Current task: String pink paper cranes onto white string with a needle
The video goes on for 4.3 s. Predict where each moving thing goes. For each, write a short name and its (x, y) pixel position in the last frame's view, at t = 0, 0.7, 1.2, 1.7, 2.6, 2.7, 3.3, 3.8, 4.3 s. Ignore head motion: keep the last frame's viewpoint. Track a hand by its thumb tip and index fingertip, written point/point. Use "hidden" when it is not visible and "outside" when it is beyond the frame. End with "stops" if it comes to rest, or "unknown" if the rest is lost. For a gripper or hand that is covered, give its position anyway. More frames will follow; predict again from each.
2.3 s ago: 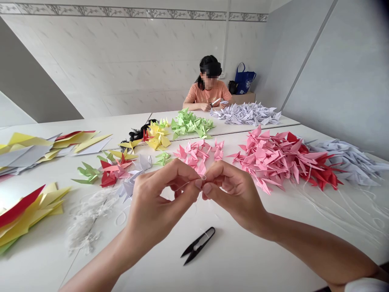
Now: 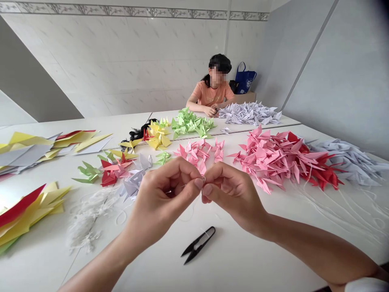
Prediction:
left hand: (201, 177)/(198, 190) (201, 178)/(198, 189) (199, 180)/(197, 191) (200, 179)/(198, 186) (201, 180)/(201, 185) (201, 180)/(199, 188) (200, 180)/(198, 188) (198, 180)/(198, 186) (195, 185)/(197, 192)

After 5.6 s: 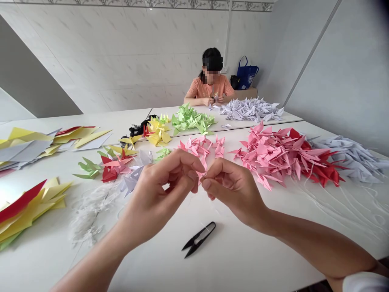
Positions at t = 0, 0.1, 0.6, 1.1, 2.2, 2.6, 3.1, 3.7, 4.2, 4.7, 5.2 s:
white string with needle: (202, 177) (203, 172) (208, 174) (210, 173) (205, 176) (201, 173) (204, 159) (206, 163) (205, 175) stops
left hand: (189, 174)/(201, 177) (190, 174)/(202, 174) (201, 178)/(201, 178) (196, 175)/(198, 184) (200, 171)/(199, 181) (190, 162)/(191, 169) (111, 130)/(122, 148) (190, 163)/(188, 168) (196, 173)/(199, 178) stops
right hand: (201, 184)/(208, 188) (205, 179)/(209, 183) (205, 181)/(211, 183) (209, 174)/(211, 180) (203, 182)/(208, 185) (207, 176)/(210, 181) (213, 159)/(219, 164) (205, 170)/(214, 171) (203, 188)/(210, 186) (202, 189)/(211, 188) (202, 192)/(211, 188)

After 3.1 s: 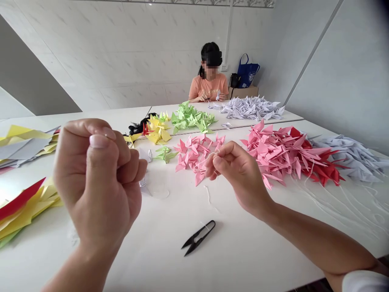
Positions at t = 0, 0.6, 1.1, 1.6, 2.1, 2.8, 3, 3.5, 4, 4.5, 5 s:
white string with needle: (204, 157) (206, 162) (205, 173) stops
left hand: (108, 127)/(119, 145) (190, 161)/(187, 166) (196, 172)/(198, 177) (194, 174)/(199, 179) (194, 174)/(199, 179) (196, 174)/(200, 180) (197, 174)/(199, 180) (197, 175)/(201, 179) (198, 175)/(201, 180) (200, 176)/(201, 171) (201, 175)/(200, 176)
right hand: (213, 157)/(219, 162) (205, 168)/(214, 170) (203, 187)/(210, 185) (202, 187)/(211, 187) (202, 191)/(211, 187) (202, 193)/(210, 186) (201, 194)/(209, 186) (203, 194)/(210, 185) (200, 195)/(210, 187) (202, 189)/(211, 187) (201, 188)/(212, 186)

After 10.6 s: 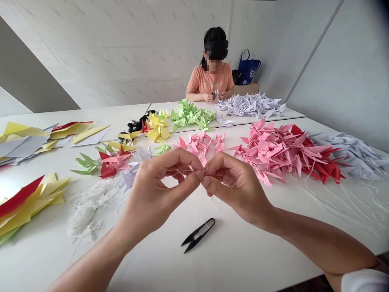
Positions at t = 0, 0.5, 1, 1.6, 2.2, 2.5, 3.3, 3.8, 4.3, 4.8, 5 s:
white string with needle: (204, 171) (201, 175) (202, 176) (204, 172) (207, 170) (206, 170) (201, 174) (206, 171) (206, 157) stops
left hand: (202, 171)/(201, 177) (193, 177)/(199, 183) (198, 175)/(200, 183) (198, 173)/(198, 180) (200, 170)/(200, 179) (198, 168)/(199, 178) (196, 164)/(195, 175) (200, 164)/(203, 163) (197, 165)/(199, 182) (196, 171)/(197, 188) (195, 170)/(198, 189)
right hand: (196, 189)/(208, 183) (192, 195)/(208, 188) (192, 193)/(206, 187) (196, 184)/(209, 182) (205, 175)/(217, 181) (206, 173)/(217, 178) (203, 178)/(211, 188) (205, 177)/(210, 182) (217, 158)/(222, 166) (221, 148)/(220, 157) (214, 150)/(214, 158)

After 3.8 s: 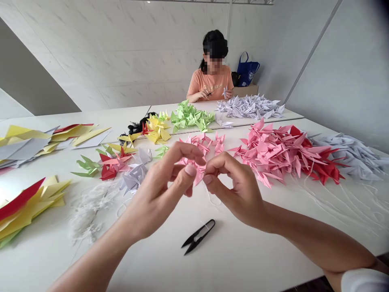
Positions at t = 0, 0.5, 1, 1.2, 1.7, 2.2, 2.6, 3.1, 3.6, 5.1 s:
white string with needle: (205, 173) (206, 159) (206, 160) (205, 161) (204, 175) (204, 171) (204, 171) (205, 166) (200, 162) (199, 160)
left hand: (199, 165)/(202, 165) (196, 167)/(199, 184) (196, 172)/(197, 189) (195, 172)/(198, 190) (196, 175)/(191, 196) (191, 168)/(192, 183) (192, 168)/(194, 182) (188, 166)/(191, 181) (182, 161)/(185, 173) (174, 158)/(180, 170)
right hand: (204, 178)/(210, 183) (216, 160)/(221, 167) (220, 150)/(219, 159) (213, 151)/(213, 160) (196, 192)/(206, 177) (200, 181)/(211, 175) (202, 176)/(213, 177) (200, 179)/(205, 174) (206, 167)/(209, 176) (220, 153)/(216, 165)

